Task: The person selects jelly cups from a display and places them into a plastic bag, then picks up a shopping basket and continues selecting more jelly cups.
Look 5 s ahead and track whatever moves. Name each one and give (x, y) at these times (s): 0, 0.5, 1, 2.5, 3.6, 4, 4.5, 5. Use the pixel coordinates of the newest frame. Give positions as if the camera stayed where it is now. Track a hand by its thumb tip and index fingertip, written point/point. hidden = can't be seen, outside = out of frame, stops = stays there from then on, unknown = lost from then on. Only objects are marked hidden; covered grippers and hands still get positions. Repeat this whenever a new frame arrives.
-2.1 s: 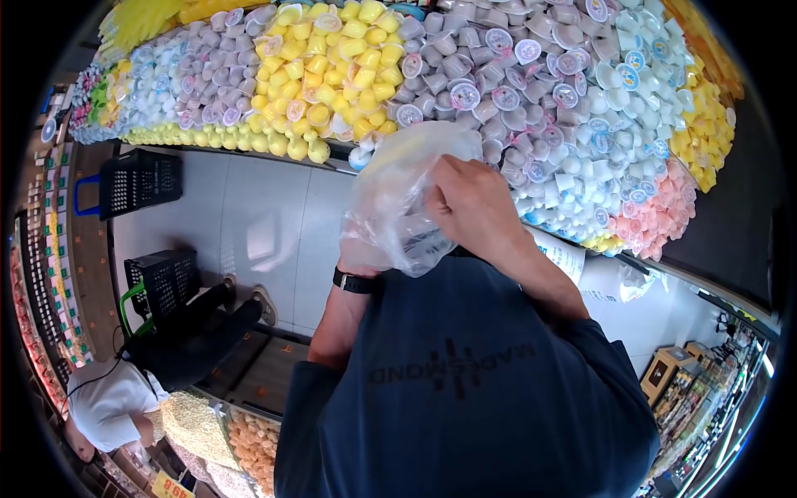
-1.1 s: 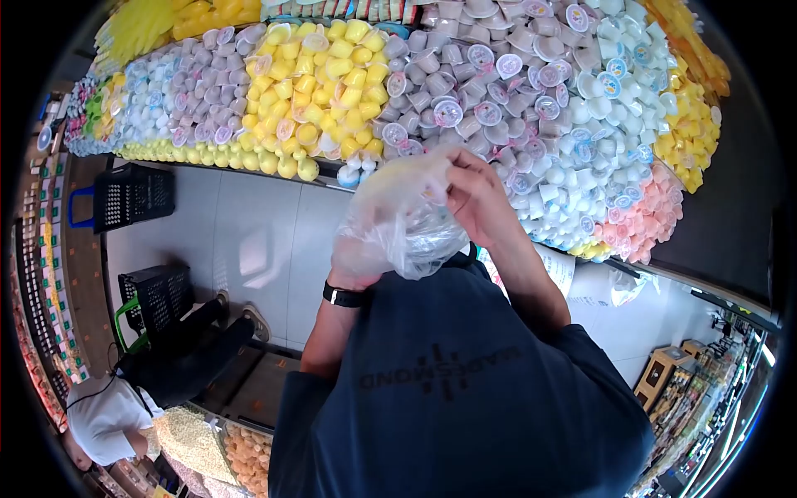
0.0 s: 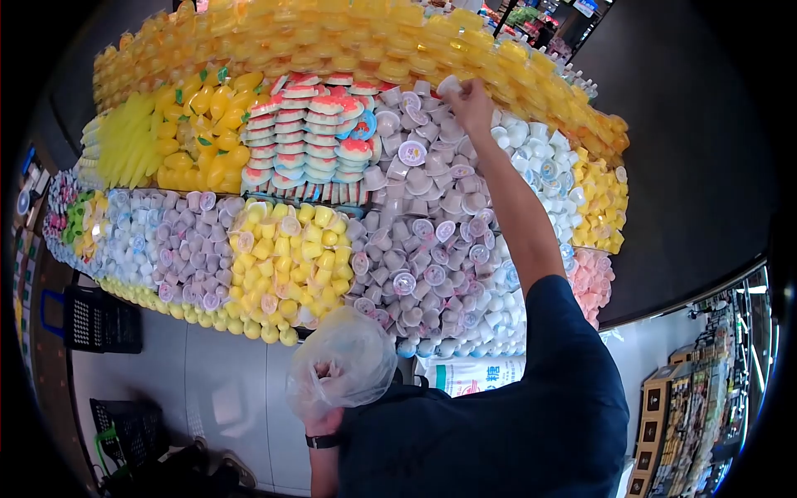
clear plastic bag: (345, 359) (339, 358) (358, 360) (359, 373) (325, 373) (319, 377) (287, 382) (270, 445)
purple jelly cup: hidden hidden hidden (505, 171) (480, 120) (466, 126) hidden hidden
left hand: (306, 377)/(316, 361) (315, 375)/(319, 356) (348, 369)/(346, 353) (319, 374)/(327, 359) (278, 367)/(300, 354) (276, 371)/(293, 360) (245, 378)/(261, 366) (237, 436)/(241, 427)
right hand: (452, 93)/(465, 89) (436, 124)/(439, 116) (372, 378)/(356, 370) (490, 180)/(507, 159) (471, 119)/(479, 116) (461, 128)/(468, 117) (333, 312)/(338, 281) (276, 413)/(269, 405)

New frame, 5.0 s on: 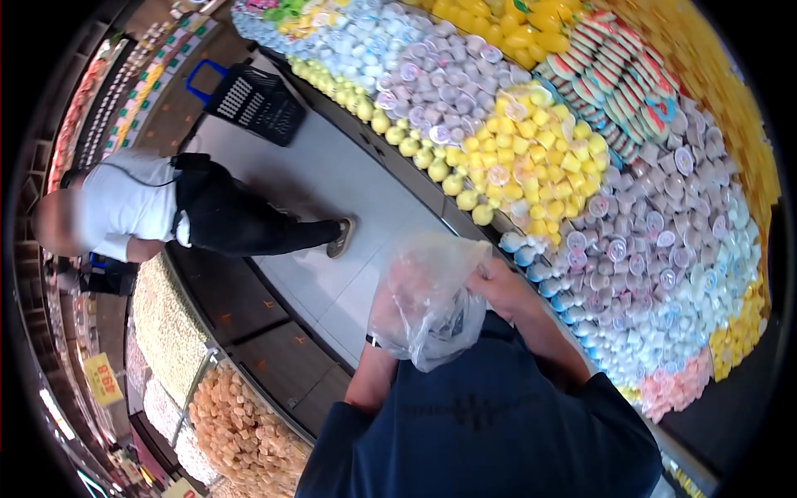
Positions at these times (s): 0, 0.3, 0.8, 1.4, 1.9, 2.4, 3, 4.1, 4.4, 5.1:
clear plastic bag: (430, 299) (442, 314) (479, 329) (467, 323) (440, 295) (310, 229) (238, 147) (208, 92) (207, 91) (189, 97)
left hand: (405, 269)/(417, 263) (380, 280)/(385, 285) (374, 293)/(376, 300) (420, 310)/(419, 307) (432, 314)/(435, 313) (331, 258)/(338, 248) (253, 160)/(257, 156) (198, 109)/(199, 111) (186, 114)/(190, 112) (183, 112)/(178, 115)
right hand: (463, 274)/(455, 261) (488, 277)/(485, 279) (525, 299)/(526, 303) (502, 343)/(509, 327) (462, 276)/(459, 262) (334, 190)/(337, 191) (242, 122)/(244, 121) (214, 73)/(214, 67) (212, 74)/(215, 76) (192, 78)/(193, 84)

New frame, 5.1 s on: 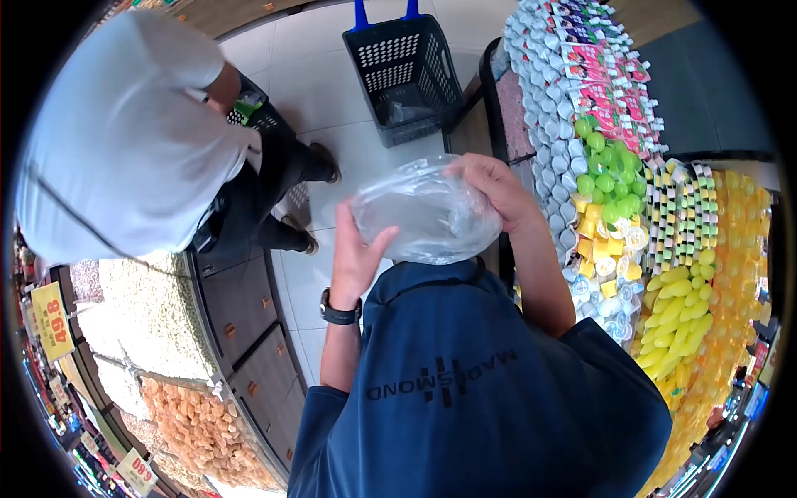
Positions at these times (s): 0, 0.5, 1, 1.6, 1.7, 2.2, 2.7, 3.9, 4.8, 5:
clear plastic bag: (426, 212) (375, 186) (344, 100) (386, 41) (407, 81) (408, 119) (402, 86) (410, 54) (432, 16) (450, 18)
black shopping basket with blue handle: (402, 77) (402, 77) (402, 77) (402, 77) (402, 77) (408, 85) (395, 72) (376, 29) (358, 7) (353, 8)
left hand: (388, 223)/(367, 199) (336, 198)/(336, 203) (295, 115)/(294, 120) (352, 5)/(350, 3) outside outside outside outside outside outside
right hand: (466, 171)/(451, 180) (401, 150)/(406, 120) (395, 81)/(389, 70) (426, 72)/(429, 71) (437, 96)/(445, 100) (390, 144)/(385, 150) (389, 108)/(387, 116) (412, 69)/(414, 79) (443, 24)/(443, 31) (461, 23)/(465, 28)

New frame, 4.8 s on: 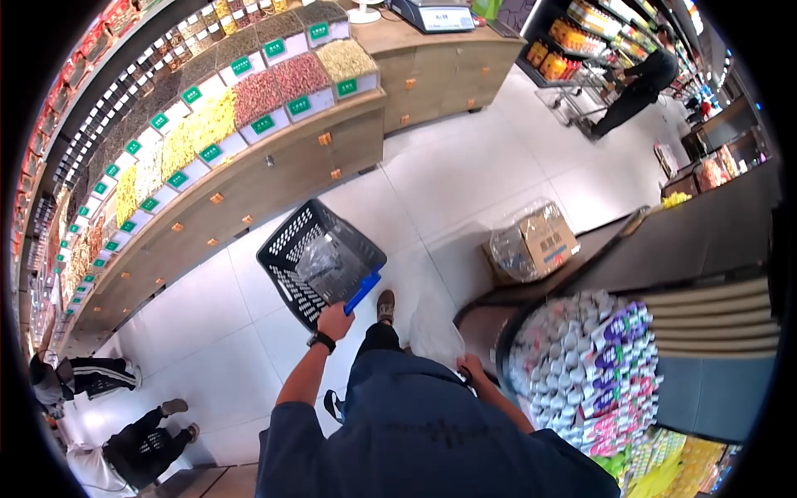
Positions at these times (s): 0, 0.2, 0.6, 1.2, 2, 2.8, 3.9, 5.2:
clear plastic bag: (436, 336) (449, 307) (441, 239) (478, 169) (439, 110) (403, 86) (433, 102) (425, 131)
black shopping basket with blue handle: (320, 261) (313, 259) (308, 259) (309, 266) (326, 262) (362, 234) (414, 185) (422, 206)
left hand: (353, 312)/(345, 312) (358, 285)/(350, 282) (359, 245)/(353, 247) (357, 189)/(350, 197) (347, 169)/(337, 176) (393, 129)/(392, 136) (458, 89)/(459, 100) (432, 101)/(433, 110)
right hand: (456, 358)/(456, 362) (467, 322)/(471, 324) (466, 256)/(470, 259) (497, 172)/(501, 175) (459, 110)/(465, 112) (422, 75)/(424, 77) (441, 86)/(435, 87) (420, 104)/(420, 110)

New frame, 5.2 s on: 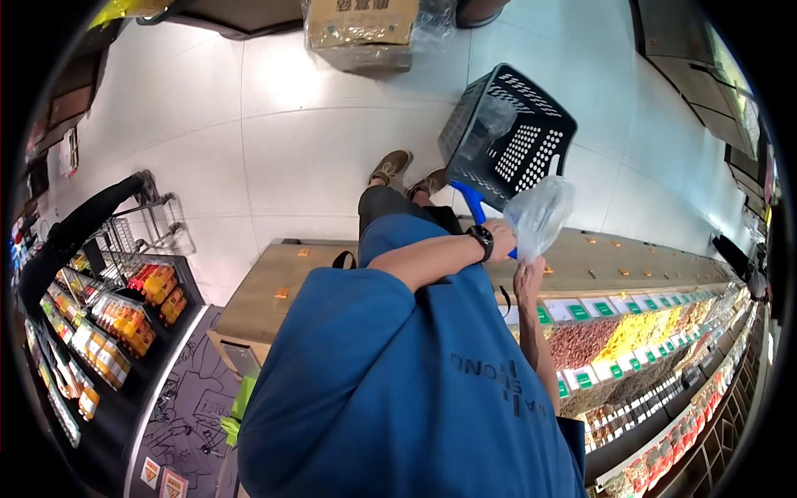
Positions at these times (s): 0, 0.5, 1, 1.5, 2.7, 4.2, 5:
clear plastic bag: (539, 217) (555, 192) (588, 148) (618, 111) (646, 6) hidden hidden
black shopping basket with blue handle: (507, 139) (533, 129) (573, 86) (606, 65) outside hidden hidden
left hand: (507, 258)/(508, 243) (524, 230)/(518, 211) (559, 183)/(554, 164) (596, 141)/(590, 126) (646, 30)/(636, 14) unknown
right hand: (523, 259)/(524, 250) (555, 230)/(551, 225) (588, 184)/(583, 178) (619, 144)/(614, 141) (659, 47)/(659, 42) unknown

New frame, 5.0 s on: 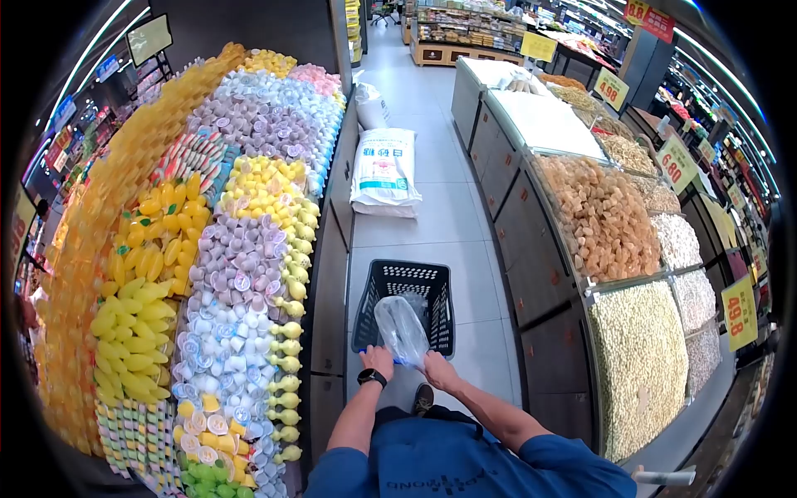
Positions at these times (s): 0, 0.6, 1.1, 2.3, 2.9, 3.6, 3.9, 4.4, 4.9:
clear plastic bag: (401, 330) (409, 247) (410, 208) (417, 197) (440, 181) (393, 183) (381, 201) (382, 255) (399, 324)
black shopping basket with blue handle: (405, 309) (399, 223) (393, 193) (404, 180) (415, 204) (419, 226) (425, 242) (438, 290) (455, 361)
left hand: (385, 358)/(385, 353) (397, 271)/(396, 274) (403, 234)/(401, 235) (433, 212)/(428, 209) (477, 206)/(466, 207) (450, 184)/(446, 191) (439, 193)/(436, 200) (439, 229)/(435, 235) (457, 287)/(451, 297)
right hand: (420, 367)/(424, 361) (426, 275)/(427, 269) (423, 227)/(423, 224) (447, 205)/(445, 206) (459, 182)/(461, 185) (412, 179)/(413, 179) (399, 194)/(399, 194) (394, 240)/(391, 243) (410, 303)/(406, 303)

